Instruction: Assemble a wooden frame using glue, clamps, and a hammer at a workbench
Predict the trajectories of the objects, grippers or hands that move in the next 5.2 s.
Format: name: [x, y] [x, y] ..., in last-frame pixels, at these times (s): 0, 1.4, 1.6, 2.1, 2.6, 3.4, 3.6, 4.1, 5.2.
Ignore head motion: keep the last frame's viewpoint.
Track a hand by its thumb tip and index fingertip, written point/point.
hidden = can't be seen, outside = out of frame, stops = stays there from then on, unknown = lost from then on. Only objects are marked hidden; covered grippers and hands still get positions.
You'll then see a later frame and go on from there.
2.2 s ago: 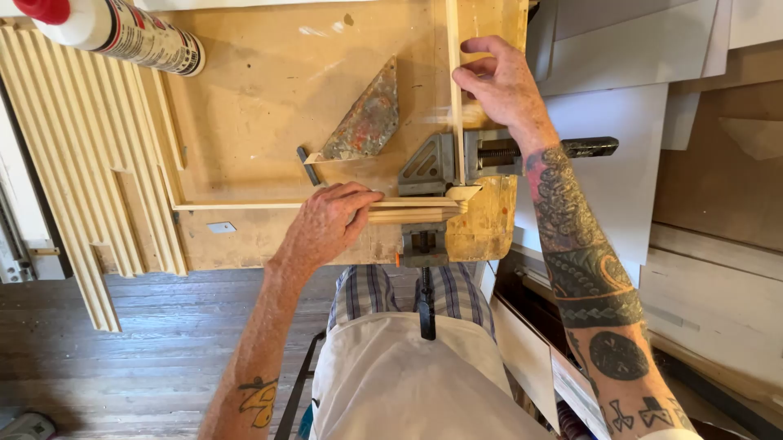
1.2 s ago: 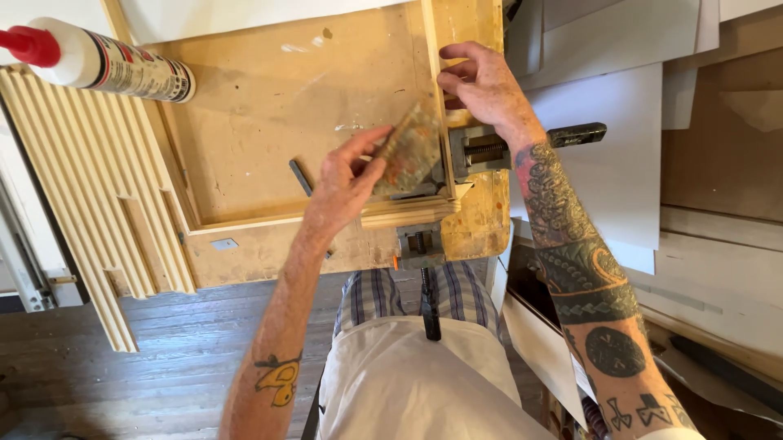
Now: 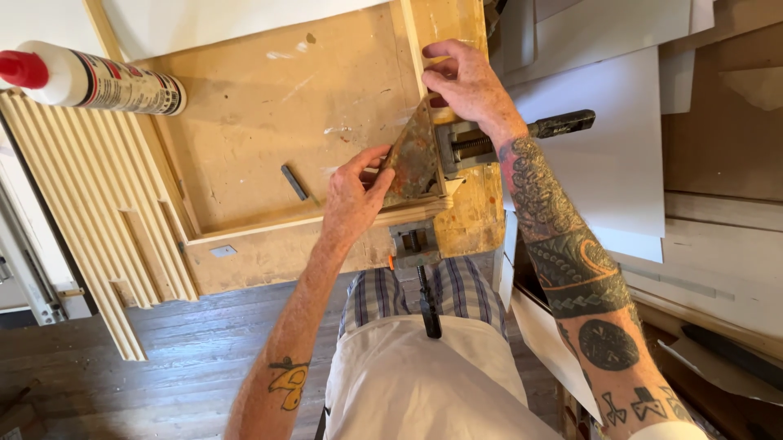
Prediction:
triangular metal plate: [415, 160] [407, 164] [409, 162] [410, 161] [409, 160] [411, 160] [412, 163] [416, 147] [421, 143]
black clamp screw handle: [429, 313] [431, 314] [428, 312] [427, 309] [428, 311] [420, 295] [429, 299] [431, 314] [431, 314]
left hand: [391, 173]/[389, 150] [401, 223]/[413, 216] [408, 225]/[412, 218] [408, 223]/[413, 218] [408, 222]/[413, 216] [406, 221]/[412, 216] [412, 223]/[419, 219] [431, 232]/[437, 195] [438, 214]/[449, 182]
right hand: [422, 79]/[421, 55] [429, 323]/[438, 307] [438, 317]/[432, 310] [426, 324]/[433, 305] [422, 323]/[433, 305] [399, 287]/[413, 310] [405, 304]/[426, 316] [462, 129]/[469, 148] [575, 135]/[562, 122]

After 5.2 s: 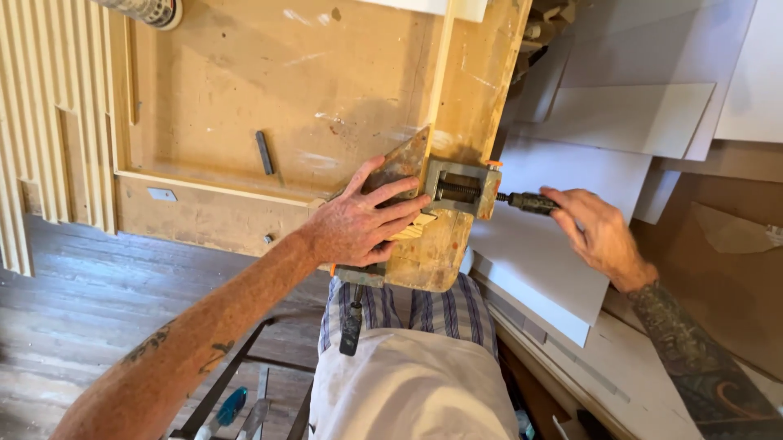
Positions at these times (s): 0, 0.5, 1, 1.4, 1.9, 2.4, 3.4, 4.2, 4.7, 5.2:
triangular metal plate: [405, 163] [408, 159] [408, 159] [409, 159] [409, 157] [411, 159] [415, 156] [423, 153] stops
left hand: [395, 238]/[417, 211] [399, 238]/[421, 213] [399, 239]/[421, 215] [401, 240]/[419, 216] [400, 238]/[416, 214] [395, 243]/[412, 216] [388, 239]/[401, 208] stops
right hand: [551, 211]/[544, 194] [554, 203]/[546, 189] [549, 214]/[549, 190] [554, 176]/[556, 222] [517, 202]/[536, 203] [505, 210]/[528, 220] [363, 316]/[348, 326] [415, 222]/[425, 224] [422, 219]/[431, 221] [376, 312]/[326, 302]

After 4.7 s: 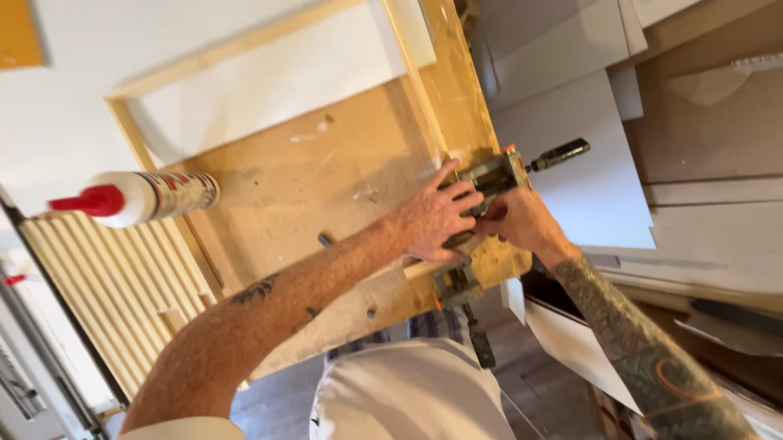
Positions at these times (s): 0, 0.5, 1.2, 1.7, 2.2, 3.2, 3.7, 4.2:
triangular metal plate: [448, 178] [447, 179] [444, 181] [447, 181] [442, 218] stops
short mitered wood block: [425, 266] [425, 266] [425, 266] [425, 266] [448, 263] [431, 267] [427, 267] [424, 268]
left hand: [466, 260]/[462, 225] [465, 262]/[460, 228] [463, 269]/[464, 226] [464, 267]/[464, 225] [394, 276]/[384, 261] [388, 274]/[391, 257] [383, 274]/[385, 258] [379, 277]/[380, 256]
right hand: [479, 228]/[486, 226] [485, 323]/[438, 341] [469, 346]/[472, 328] [463, 343]/[505, 310] [437, 280]/[480, 246] [439, 278]/[466, 251] stops

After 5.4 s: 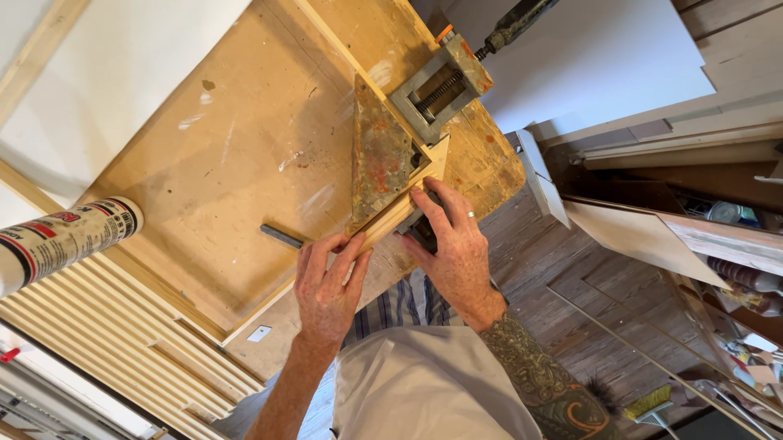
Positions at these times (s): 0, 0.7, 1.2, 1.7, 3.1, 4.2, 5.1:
left hand: [365, 244]/[364, 233] [372, 239]/[369, 227] [339, 242]/[332, 222] [347, 244]/[342, 215] [336, 250]/[334, 232] [342, 245]/[336, 226] [344, 248]/[337, 232]
right hand: [400, 233]/[415, 191] [398, 234]/[422, 188] [397, 237]/[422, 185] [397, 233]/[420, 184] [406, 242]/[424, 191] [394, 233]/[434, 173] [480, 306]/[494, 270]

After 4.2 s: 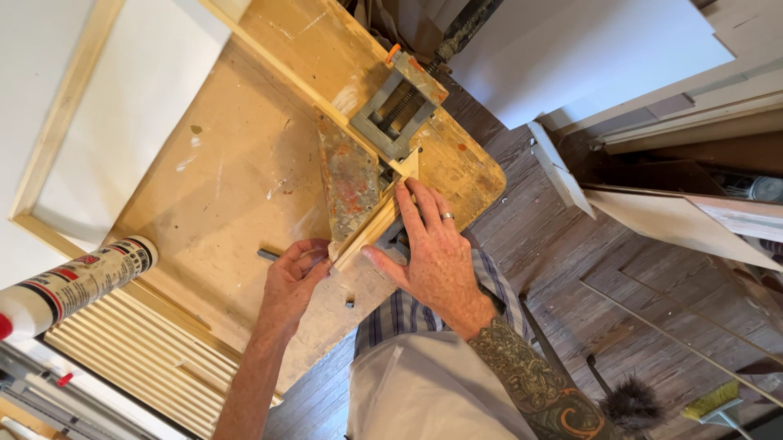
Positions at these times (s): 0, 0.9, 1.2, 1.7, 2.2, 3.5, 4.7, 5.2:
triangular metal plate: [349, 181] [349, 181] [349, 181] [349, 181] [349, 181] [349, 181] [334, 145] [324, 139]
black clamp screw handle: hidden [485, 291] [485, 292] [486, 290] [481, 293] [478, 286] [464, 279] [463, 279]
short mitered wood block: [371, 231] [377, 224] [370, 228] [367, 227] [369, 227] [369, 227] [402, 177] [402, 177]
left hand: [332, 260]/[325, 243] [334, 263]/[326, 248] [331, 263]/[323, 249] [329, 264]/[322, 248] [330, 264]/[322, 251] [328, 263]/[320, 257] [422, 218]/[396, 171] [414, 214]/[382, 183]
right hand: [365, 247]/[396, 186] [468, 311]/[481, 273] [473, 303]/[480, 274] [473, 303]/[480, 271] [483, 284]/[461, 289] [475, 290]/[462, 279] [467, 283]/[470, 303] [467, 283]/[460, 289]

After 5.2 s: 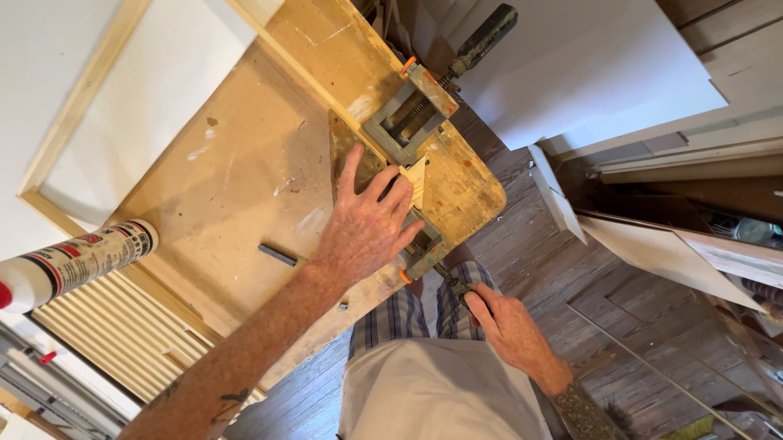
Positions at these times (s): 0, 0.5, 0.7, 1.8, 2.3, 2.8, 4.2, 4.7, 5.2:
triangular metal plate: [345, 144] [353, 151] [354, 144] [350, 141] [349, 146] [363, 185] [356, 148] stops
black clamp screw handle: [465, 292] [477, 305] [477, 305] [488, 296] [465, 289] [475, 305] [475, 305] [461, 292] [461, 291]
left hand: [425, 225]/[397, 192] [423, 225]/[402, 199] [420, 227]/[400, 202] [407, 229]/[404, 199] [410, 231]/[410, 195] [327, 252]/[323, 241] [406, 212]/[400, 211] [405, 214]/[401, 194] [409, 213]/[402, 194]
right hand: [469, 297]/[461, 302] [409, 181]/[420, 173] [415, 183]/[421, 179] [471, 301]/[484, 277] [448, 291]/[466, 299] [414, 191]/[432, 185] [420, 187]/[432, 180] [441, 285]/[464, 302] [433, 309]/[473, 326]

